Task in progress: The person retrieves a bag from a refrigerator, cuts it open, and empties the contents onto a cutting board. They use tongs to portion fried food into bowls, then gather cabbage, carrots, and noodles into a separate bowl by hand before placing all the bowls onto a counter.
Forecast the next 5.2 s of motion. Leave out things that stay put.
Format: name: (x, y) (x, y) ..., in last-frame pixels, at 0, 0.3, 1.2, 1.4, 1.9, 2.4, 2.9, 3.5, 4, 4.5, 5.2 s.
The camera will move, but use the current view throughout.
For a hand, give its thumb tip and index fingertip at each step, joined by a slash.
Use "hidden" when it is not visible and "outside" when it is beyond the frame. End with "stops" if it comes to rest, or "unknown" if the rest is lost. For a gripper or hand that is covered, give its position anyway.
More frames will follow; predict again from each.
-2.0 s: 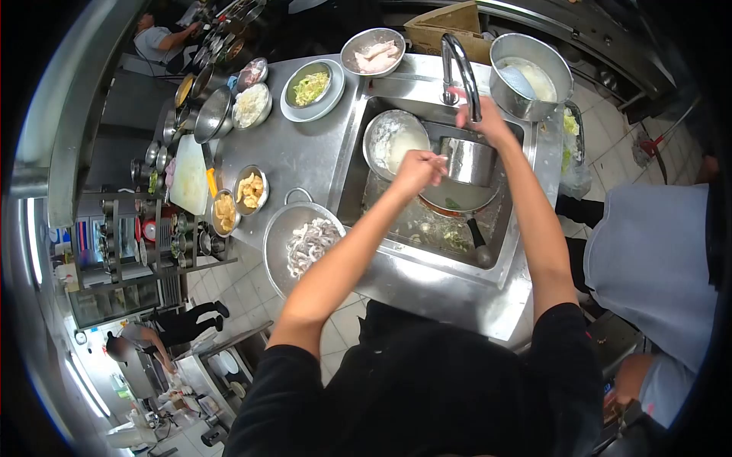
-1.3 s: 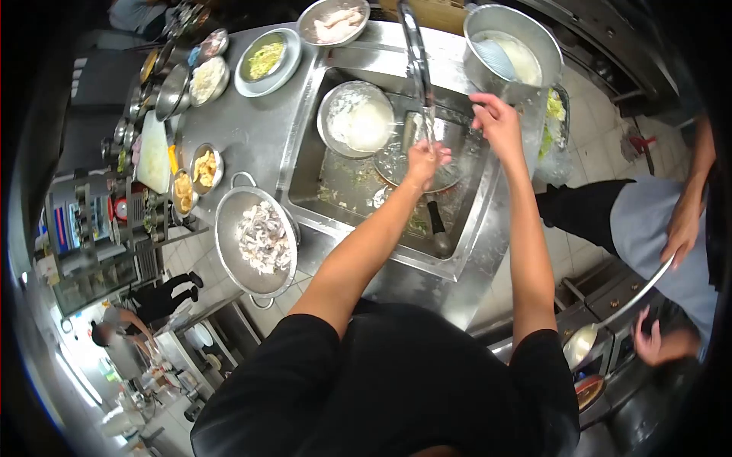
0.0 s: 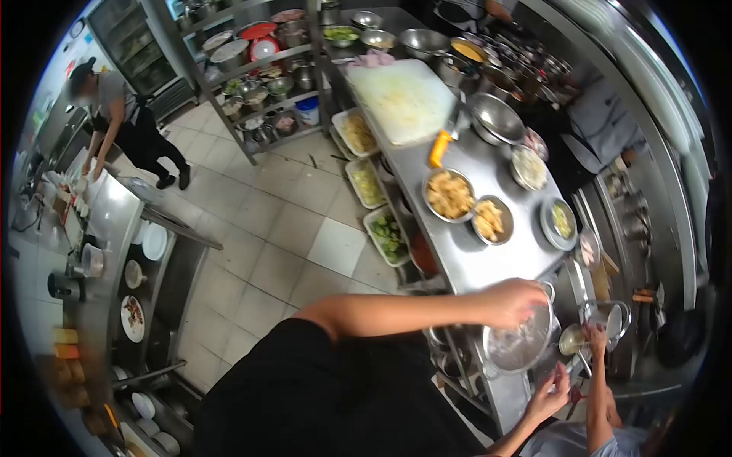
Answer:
glass refrigerator door: hidden hidden (209, 13) (209, 13) (209, 13) (202, 10) (214, 11) outside stops
small plastic bag of yellow-orange food: hidden hidden hidden hidden hidden hidden hidden hidden hidden (196, 31) (182, 51)
left hand: (529, 313)/(544, 301) (304, 213)/(312, 202) (168, 131)/(168, 127) (174, 78)/(174, 71) (165, 29)/(165, 27) (169, 13)/(166, 13) (170, 28)/(172, 26) (204, 31)/(205, 33) (196, 26)/(197, 26) (196, 26)/(196, 25) (181, 50)/(185, 49)
right hand: (552, 373)/(557, 367) (378, 181)/(373, 164) (264, 139)/(270, 140) (239, 140)/(242, 144) (198, 92)/(198, 96) (196, 46)/(198, 46) (189, 34)/(192, 37) (216, 24)/(219, 28) (220, 31)/(223, 31) (193, 30)/(194, 33) (198, 55)/(202, 55)

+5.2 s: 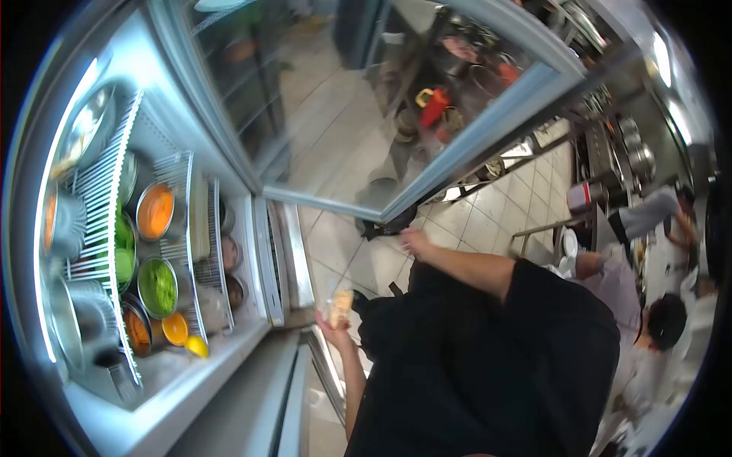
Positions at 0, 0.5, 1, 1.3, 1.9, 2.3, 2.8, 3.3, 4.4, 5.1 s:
glass refrigerator door: (372, 103) (365, 105) (334, 52) stops
small plastic bag of yellow-orange food: (340, 308) (465, 239) (566, 181) (577, 171) (565, 125) (545, 67) (519, 54) (519, 54) (531, 49) (518, 39)
cut-off scrap of clear plastic: hidden hidden hidden hidden hidden hidden hidden hidden (530, 52) (538, 39)
left hand: (340, 311)/(323, 307) (455, 235)/(458, 224) (567, 176)/(558, 170) (579, 168)/(572, 164) (560, 127)/(556, 122) (542, 63)/(540, 61) (518, 53)/(516, 52) (517, 54)/(517, 54) (530, 52)/(530, 51) (513, 47)/(508, 41)
right hand: (399, 230)/(394, 223) (481, 195)/(464, 172) (624, 149)/(625, 141) (595, 157)/(594, 154) (567, 119)/(561, 116) (550, 70)/(549, 62) (550, 65)/(547, 62) (539, 66)/(540, 65) (549, 74)/(549, 73) (538, 59)/(537, 56)

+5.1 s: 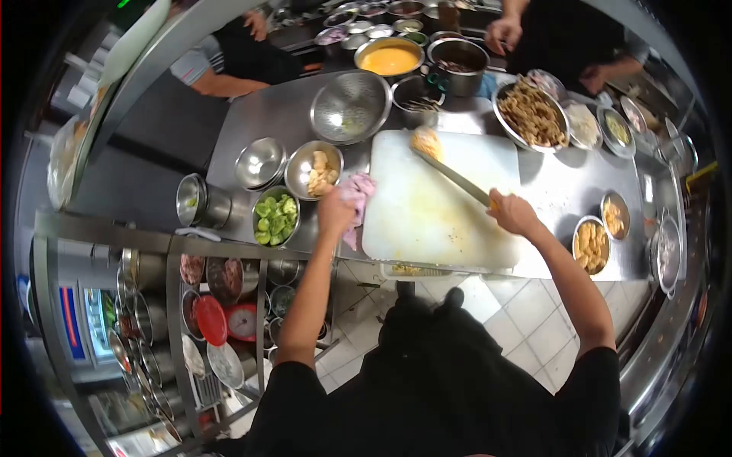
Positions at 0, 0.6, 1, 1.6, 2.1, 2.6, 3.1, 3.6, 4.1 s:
knife with yellow handle: (471, 190) (526, 257) (475, 265) (387, 265) (459, 249) (412, 272) (469, 277) (507, 202) (507, 202)
pink cloth: (357, 197) (305, 189) (367, 211) (367, 208) (360, 203) (359, 186) (351, 205) stops
cut-off scrap of clear plastic: (319, 214) (238, 203) (339, 220) hidden hidden hidden (309, 203) (434, 241) (608, 307)
left hand: (354, 196)/(339, 181) (258, 178)/(260, 149) (356, 225)/(352, 201) (369, 208)/(367, 198) (359, 211)/(355, 201) (362, 195)/(357, 175) (316, 203)/(320, 200) (446, 254)/(443, 232) (596, 297)/(596, 293)
right hand: (491, 210)/(496, 197) (525, 272)/(524, 268) (472, 286)/(474, 283) (382, 285)/(393, 279) (452, 269)/(461, 270) (410, 302)/(418, 297) (465, 310)/(477, 290) (505, 264)/(505, 235) (617, 319)/(623, 310)

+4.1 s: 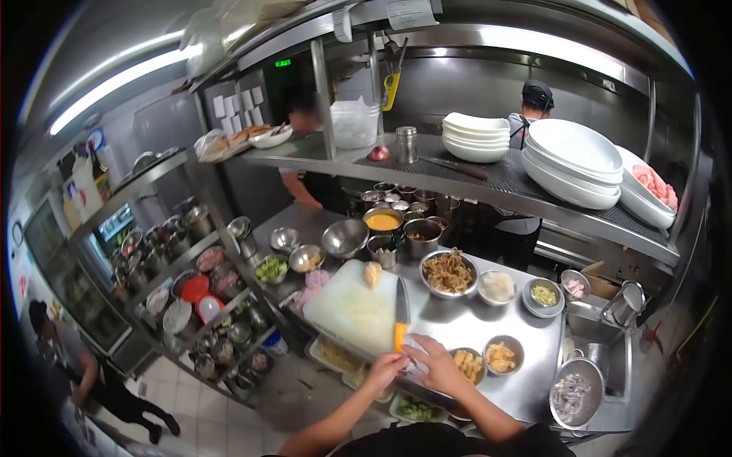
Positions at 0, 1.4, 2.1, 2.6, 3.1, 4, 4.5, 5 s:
white square bowl: (476, 121) (476, 121) (476, 121) (476, 121) (476, 121) (476, 121) (466, 129) (453, 141)
white square bowl: (476, 129) (476, 129) (476, 129) (476, 129) (476, 129) (476, 129) (463, 137) (445, 148)
left hand: (408, 355)/(413, 358) outside outside (285, 441)/(285, 438) (261, 258)/(263, 258) (268, 240)/(269, 235) (326, 267)/(328, 264) (354, 286)/(361, 282)
right hand: (414, 366)/(407, 344) (647, 358)/(646, 357) outside (470, 282)/(473, 290) (481, 278)/(481, 282) (475, 285)/(477, 287) (448, 134)/(459, 130) (496, 113)/(499, 104)

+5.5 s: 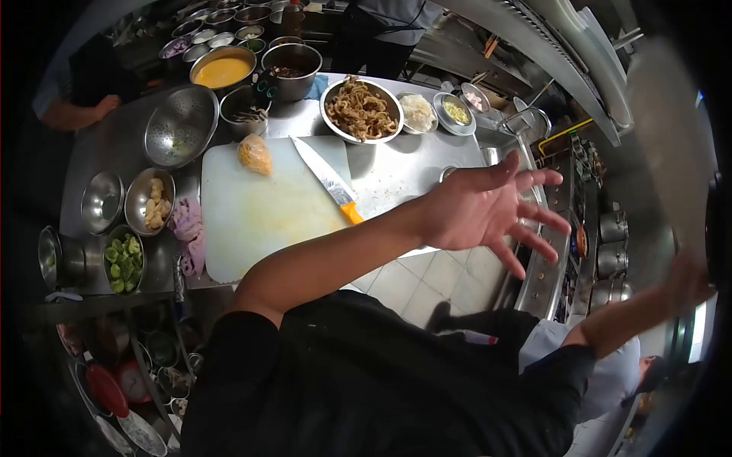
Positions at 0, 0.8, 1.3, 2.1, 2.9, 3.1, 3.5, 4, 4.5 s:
small plastic bag of yellow-orange food: (255, 154) (255, 154) (255, 154) (255, 154) (255, 154) (255, 154) (255, 154) (196, 171) hidden
white square bowl: (667, 137) (245, 227) stops
white square bowl: (670, 154) (303, 198) stops
metal tongs: hidden hidden hidden (237, 226) (311, 251) (312, 248) (378, 216) (419, 202) (407, 107)
left hand: (516, 143)/(564, 189) (221, 232)/(215, 228) (199, 278)/(179, 265) (239, 221)/(242, 216) (333, 275)/(330, 285) (331, 270)/(327, 277) (253, 155)/(230, 138) (191, 196)/(179, 149) unknown
right hand: (695, 237)/(702, 224) (304, 235)/(300, 229) (244, 104)/(248, 102) (286, 253)/(280, 237) (331, 256)/(331, 262) (329, 248)/(327, 257) (380, 241)/(381, 222) (423, 230)/(435, 210) (416, 116)/(418, 99)

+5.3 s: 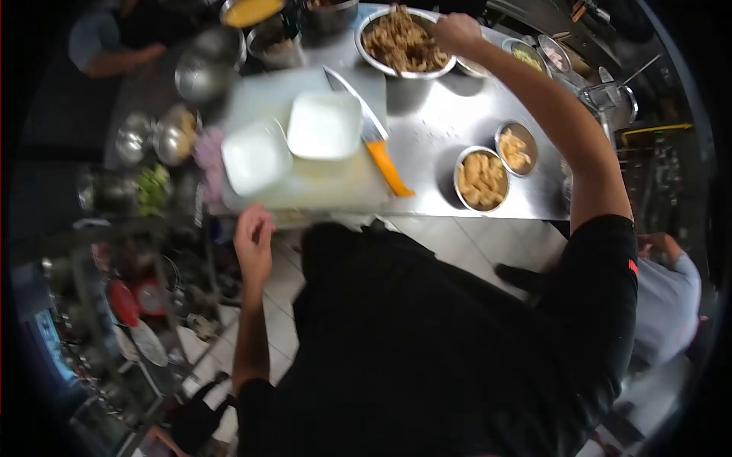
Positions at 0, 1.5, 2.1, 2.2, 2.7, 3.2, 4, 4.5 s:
metal tongs: hidden (390, 36) (394, 28) (397, 15) (269, 113) (393, 24) (395, 1) (276, 107)
left hand: (267, 221)/(263, 211) (302, 209)/(297, 207) (248, 206)/(241, 198) (242, 190)/(231, 180) (234, 168)/(229, 152) (226, 189)/(217, 175) (215, 165)/(204, 154) (247, 134)/(246, 122)
right hand: (443, 42)/(445, 44) (418, 39)/(420, 28) (420, 20)/(422, 19) (423, 13)/(423, 8) (298, 114)/(296, 92) (416, 21)/(415, 17) (419, 9)/(418, 2) (306, 102)/(297, 82)

